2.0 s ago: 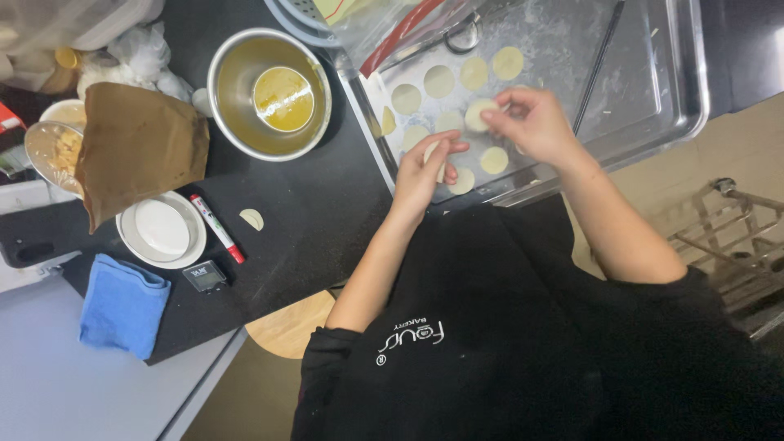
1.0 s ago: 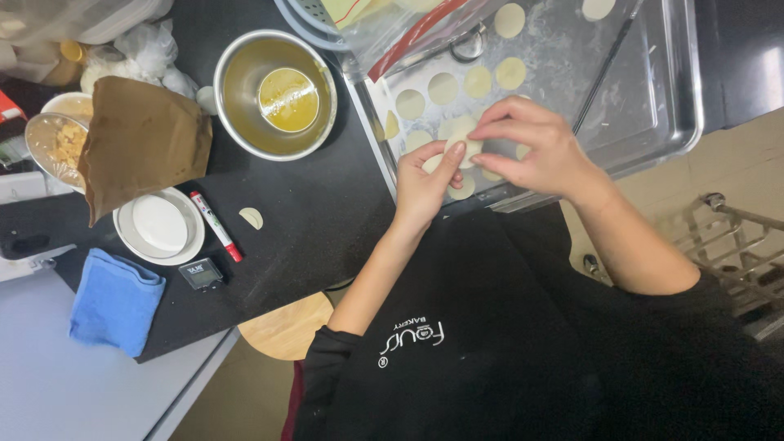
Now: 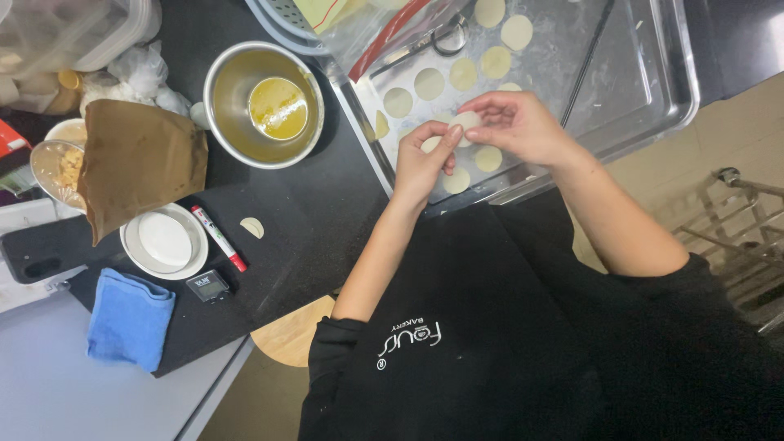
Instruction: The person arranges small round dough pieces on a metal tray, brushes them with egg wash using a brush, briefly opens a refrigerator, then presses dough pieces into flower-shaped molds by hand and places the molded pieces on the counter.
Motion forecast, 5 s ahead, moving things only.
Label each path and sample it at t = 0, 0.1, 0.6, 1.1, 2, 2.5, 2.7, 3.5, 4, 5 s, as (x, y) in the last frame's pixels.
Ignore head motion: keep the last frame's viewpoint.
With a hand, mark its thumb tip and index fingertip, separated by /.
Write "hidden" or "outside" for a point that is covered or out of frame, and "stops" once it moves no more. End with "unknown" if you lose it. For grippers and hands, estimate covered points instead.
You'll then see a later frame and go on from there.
black-handled brush: (587, 64) (587, 64) (587, 64) (587, 64) (587, 64) (587, 64) (587, 64) (587, 64) (587, 64) (428, 106)
round dough piece: (466, 126) (478, 114) (540, 67) stops
round dough piece: (432, 146) (441, 150) (464, 132) (492, 151) (478, 178) (478, 177) (476, 177) (478, 178) (516, 143) (559, 102)
left hand: (455, 128)/(459, 129) (446, 128)/(454, 119) (466, 136)/(473, 137) (487, 174)/(494, 155) (488, 201)/(491, 187) (491, 201)/(491, 187) (491, 202)/(491, 189) (503, 205)/(494, 191) (474, 162)/(465, 162) (318, 157)/(325, 159)
right hand: (480, 134)/(471, 113) (489, 116)/(487, 99) (485, 150)/(489, 133) (504, 160)/(506, 145) (504, 190)/(504, 180) (504, 190)/(500, 179) (506, 190)/(502, 179) (510, 196)/(504, 181) (541, 130)/(538, 117) (410, 111)/(409, 104)

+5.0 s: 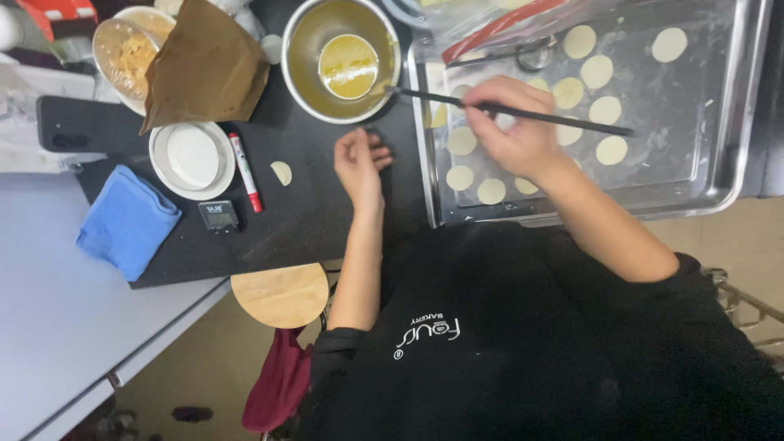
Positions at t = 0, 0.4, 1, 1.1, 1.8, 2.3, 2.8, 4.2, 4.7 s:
steel bowl of egg wash: (342, 59) (345, 73) (363, 126) (367, 130) (413, 136) (401, 129) (404, 128) (380, 125) (399, 128)
black-handled brush: (508, 110) (437, 93) (554, 199) (561, 199) (558, 187) (592, 199) (574, 135) (616, 141) (618, 150)
left hand: (366, 128)/(371, 132) (333, 121)/(336, 128) (345, 171)/(345, 178) (349, 174)/(348, 180) (387, 181)/(381, 187) (378, 175)/(371, 182) (378, 174)/(372, 181) (360, 171)/(355, 180) (374, 173)/(368, 181)
right hand: (481, 111)/(482, 104) (421, 97)/(417, 88) (532, 193)/(532, 187) (534, 189)/(533, 185) (525, 179)/(521, 172) (568, 186)/(568, 184) (570, 137)/(566, 136) (592, 133)/(588, 129) (606, 145)/(602, 148)

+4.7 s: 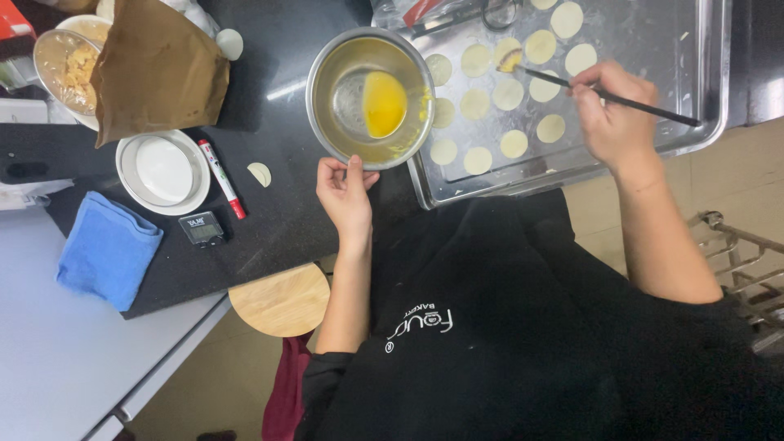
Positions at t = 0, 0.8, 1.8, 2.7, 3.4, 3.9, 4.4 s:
steel bowl of egg wash: (370, 99) (391, 101) (412, 99) (401, 98) stops
black-handled brush: (599, 93) (616, 153) (593, 159) (688, 147) (672, 122) (663, 126) (674, 84)
left hand: (354, 157)/(349, 166) (370, 157)/(364, 165) (387, 154)/(381, 161) (377, 153)/(370, 162) stops
right hand: (586, 90)/(583, 94) (586, 144)/(585, 142) (570, 152)/(572, 147) (679, 147)/(671, 142) (670, 127)/(664, 120) (657, 120)/(654, 118) (656, 71)/(654, 72)

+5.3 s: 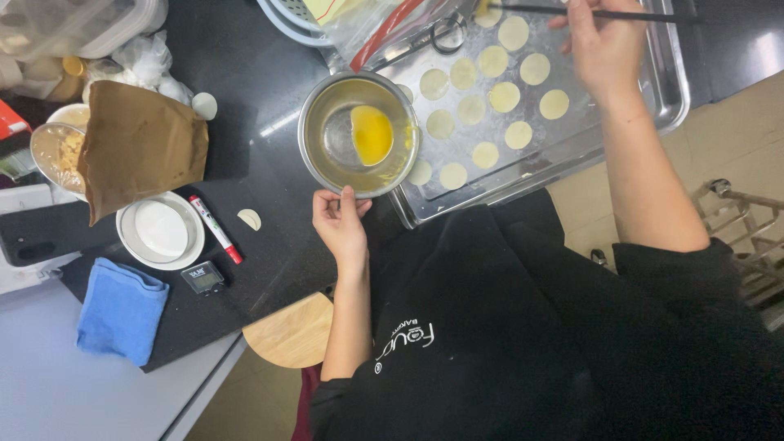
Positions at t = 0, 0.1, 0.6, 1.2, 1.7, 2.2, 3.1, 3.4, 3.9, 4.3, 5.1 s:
steel bowl of egg wash: (359, 135) (360, 137) (363, 134) (381, 127) (364, 129) (350, 134) (340, 152) (333, 154) (325, 156) (307, 153) (305, 151)
black-handled brush: (590, 13) (593, 24) (637, 32) (549, 141) (675, 21) (679, 12) (546, 188) (507, 181) (536, 172) (549, 165) (525, 148)
left hand: (346, 187)/(342, 196) (347, 188)/(343, 196) (351, 186)/(348, 195) (366, 181)/(361, 188) (351, 182)/(347, 191) (341, 186)/(337, 194) (333, 203)/(330, 213) (329, 204)/(326, 213) (322, 204)/(320, 213) (311, 204)/(311, 209) (423, 179)/(428, 165)
right hand: outside/(574, 5) (580, 5)/(573, 15) (611, 26)/(605, 36) (517, 140)/(513, 136) (663, 12)/(657, 15) (686, 10)/(679, 15) (533, 184)/(530, 181) (499, 180)/(496, 176) (504, 171)/(500, 170) (510, 165)/(505, 163) (494, 155)/(500, 142)

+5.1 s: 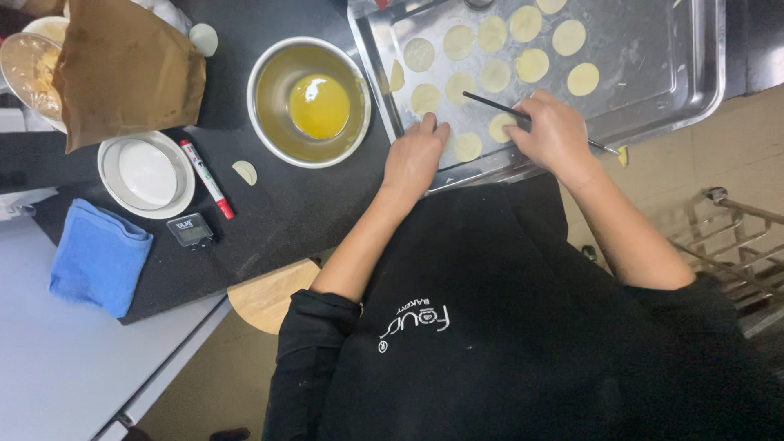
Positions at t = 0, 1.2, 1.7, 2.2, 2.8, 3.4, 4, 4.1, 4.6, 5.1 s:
black-handled brush: (545, 124) (554, 142) (577, 116) (585, 109) (565, 61) (537, 73) (527, 66) (527, 66) (541, 75) (563, 18)
left hand: (433, 147)/(439, 133) (424, 98)/(425, 81) (422, 98)/(428, 84) (459, 98)/(451, 81) (452, 95)/(461, 72) (456, 96)/(453, 86) (422, 41)/(421, 18) (426, 49)/(428, 23) (454, 51)/(454, 23) (478, 49)/(473, 30)
right hand: (510, 129)/(519, 116) (515, 142)/(521, 117) (541, 117)/(557, 102) (541, 114)/(557, 99) (540, 67)/(546, 56) (504, 80)/(511, 66) (501, 74)/(505, 58) (503, 74)/(506, 60) (509, 79)/(512, 70) (527, 32)/(531, 8)

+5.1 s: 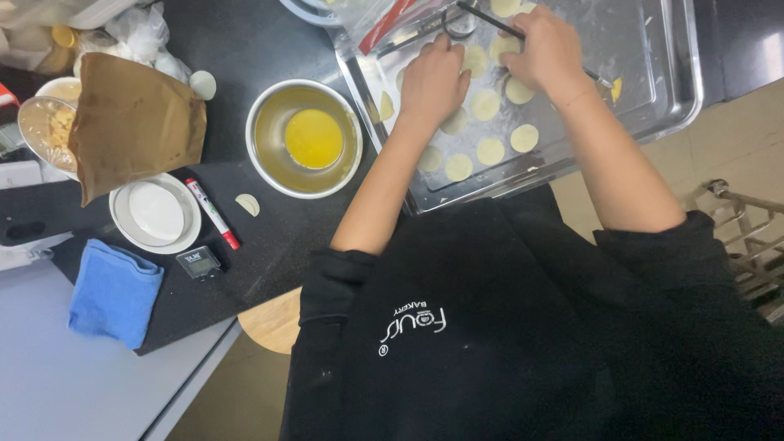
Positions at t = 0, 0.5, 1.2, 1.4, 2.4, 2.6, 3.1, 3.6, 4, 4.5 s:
black-handled brush: (539, 44) (546, 26) (579, 24) (597, 11) (609, 95) (598, 99) (591, 125) (523, 152) (533, 157) (644, 141)
left hand: (461, 77)/(455, 61) (465, 69)/(467, 40) (511, 12)/outside outside (507, 83)/(516, 77) (486, 134)/(490, 124) (440, 179)/(436, 166) (447, 169)/(457, 152) (455, 169)/(464, 157) (431, 194)/(429, 186)
right hand: (507, 58)/(509, 36) (513, 37)/(515, 30) (547, 14)/(552, 4) (565, 17)/(569, 2) (566, 102)/(585, 88) (559, 108)/(576, 97) (546, 130)/(556, 114) (496, 159)/(496, 147) (501, 169)/(502, 148) (620, 123)/(603, 128)

